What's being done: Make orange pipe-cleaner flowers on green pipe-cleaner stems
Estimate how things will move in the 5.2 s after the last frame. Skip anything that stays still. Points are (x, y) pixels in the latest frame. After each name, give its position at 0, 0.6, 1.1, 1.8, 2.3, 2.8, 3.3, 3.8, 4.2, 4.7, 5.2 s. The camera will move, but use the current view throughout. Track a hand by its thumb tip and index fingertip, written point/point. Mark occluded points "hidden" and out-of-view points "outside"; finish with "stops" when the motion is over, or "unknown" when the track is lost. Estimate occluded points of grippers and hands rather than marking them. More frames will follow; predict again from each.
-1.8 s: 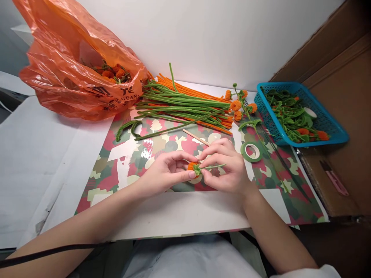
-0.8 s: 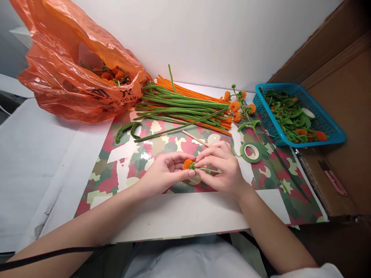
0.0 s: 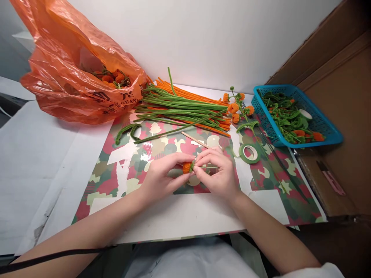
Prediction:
left hand: (191, 173)/(194, 162) (194, 171)/(193, 159) (195, 168)/(199, 168) (197, 180)/(198, 169) (195, 173)/(198, 167) (195, 172)/(196, 168) (195, 179)/(195, 168) (194, 178)/(194, 167) (195, 176)/(193, 167) (193, 168)/(193, 165) (195, 170)/(193, 169)
right hand: (197, 166)/(198, 173) (196, 167)/(194, 167) (201, 170)/(201, 173) (198, 174)/(204, 183) (202, 176)/(207, 183) (201, 174)/(205, 182) (200, 175)/(207, 182) (203, 178)/(209, 180) (198, 171)/(205, 180) (201, 175)/(204, 178) (200, 172)/(202, 179)

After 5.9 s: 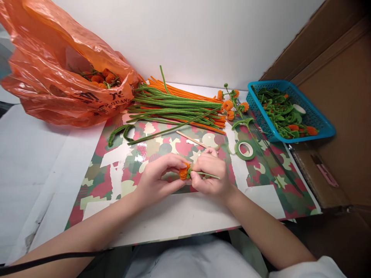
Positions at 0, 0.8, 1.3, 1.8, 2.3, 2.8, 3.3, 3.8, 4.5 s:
orange pipe-cleaner flower with green stem: (187, 173) (187, 174) (186, 174) (187, 173) (201, 157) (190, 168) (187, 171) (191, 166) (189, 164)
left hand: (187, 179)/(186, 172) (189, 170)/(193, 176) (192, 171)/(193, 178) (192, 170)/(195, 171) (186, 169)/(188, 163) (189, 176)/(189, 161) (186, 172)/(190, 167) (188, 174)/(186, 157) (185, 167)/(185, 170)
right hand: (194, 171)/(198, 181) (193, 177)/(194, 181) (192, 176)/(195, 179) (195, 175)/(200, 182) (203, 156)/(209, 161) (190, 167)/(197, 170) stops

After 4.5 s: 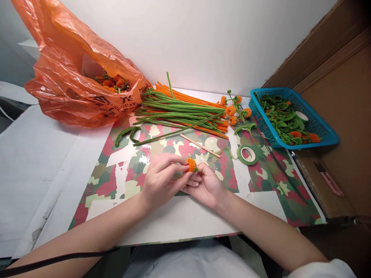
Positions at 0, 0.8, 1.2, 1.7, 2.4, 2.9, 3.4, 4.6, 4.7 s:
orange pipe-cleaner flower with green stem: (192, 166) (189, 170) (186, 167) (187, 172) stops
left hand: (188, 169)/(188, 172) (190, 177)/(189, 169) (183, 164)/(188, 176) (186, 168)/(187, 182) (188, 177)/(189, 174) (189, 177)/(190, 176) (187, 178)/(188, 172) stops
right hand: (192, 171)/(200, 175) (196, 173)/(198, 174) (197, 175)/(203, 158) (192, 173)/(192, 175) (196, 174)/(193, 169) (196, 173)/(192, 173) (197, 172)/(194, 174) stops

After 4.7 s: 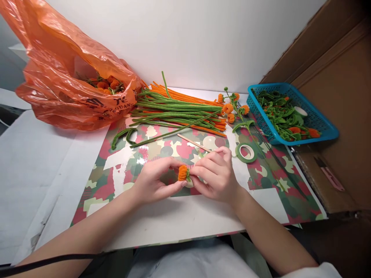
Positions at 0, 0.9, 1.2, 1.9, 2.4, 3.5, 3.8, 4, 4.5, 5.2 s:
orange pipe-cleaner flower with green stem: (185, 174) (185, 170) (185, 169) (187, 174) (176, 160) (180, 163) (97, 73) hidden hidden hidden
left hand: (184, 179)/(184, 171) (185, 174)/(186, 173) (185, 173)/(187, 168) (184, 178)/(190, 168) (178, 162)/(176, 162) (174, 163)/(181, 156) (95, 81)/(101, 75) (90, 79)/(94, 76) (117, 83)/(114, 91) (176, 146)/(177, 147)
right hand: (193, 171)/(193, 174) (193, 174)/(194, 179) (193, 177)/(194, 177) (198, 176)/(198, 181) (211, 164)/(202, 158) (190, 168)/(189, 166) (192, 168)/(188, 168) (192, 169)/(187, 169) (224, 144)/(224, 146) (202, 154)/(202, 158)

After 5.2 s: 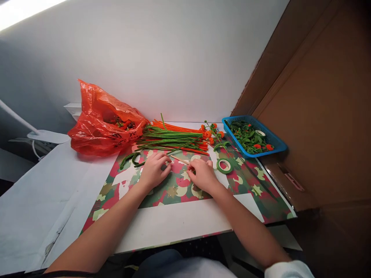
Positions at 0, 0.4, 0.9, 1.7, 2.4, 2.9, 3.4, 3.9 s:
green floral tape roll: (224, 165) (224, 165) (224, 165) (209, 188) (189, 201) (181, 190) (174, 190) (171, 195)
thin wooden stick: (182, 161) (182, 161) (190, 164) hidden hidden hidden hidden hidden
left hand: (170, 163)/(170, 165) (176, 168)/(176, 169) (182, 175)/(188, 165) (205, 188)/(200, 192) (191, 192)/(172, 205) (178, 177)/(165, 194) (172, 176)/(160, 192) (167, 180)/(154, 197)
right hand: (190, 169)/(190, 172) (225, 150)/(224, 154) (221, 170)/(223, 169) (216, 188)/(210, 187) (194, 202)/(187, 202) (193, 196)/(188, 183) (190, 199)/(192, 192) (184, 206)/(189, 204)

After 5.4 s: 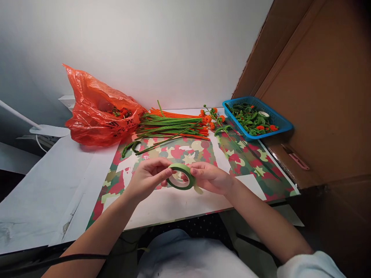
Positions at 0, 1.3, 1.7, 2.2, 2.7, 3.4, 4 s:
green floral tape roll: (180, 176) (179, 181) (179, 182) (177, 180) (180, 173) (205, 148) (207, 147)
left hand: (175, 171)/(175, 172) (181, 185)/(180, 176) (178, 186)/(178, 179) (168, 182)/(170, 179) (172, 168)/(170, 174) (173, 165)/(172, 160) (161, 151)/(160, 148)
right hand: (191, 170)/(181, 178) (186, 188)/(182, 184) (190, 181)/(181, 183) (183, 177)/(173, 180) (191, 161)/(181, 156) (206, 154)/(201, 150) (203, 148)/(200, 146)

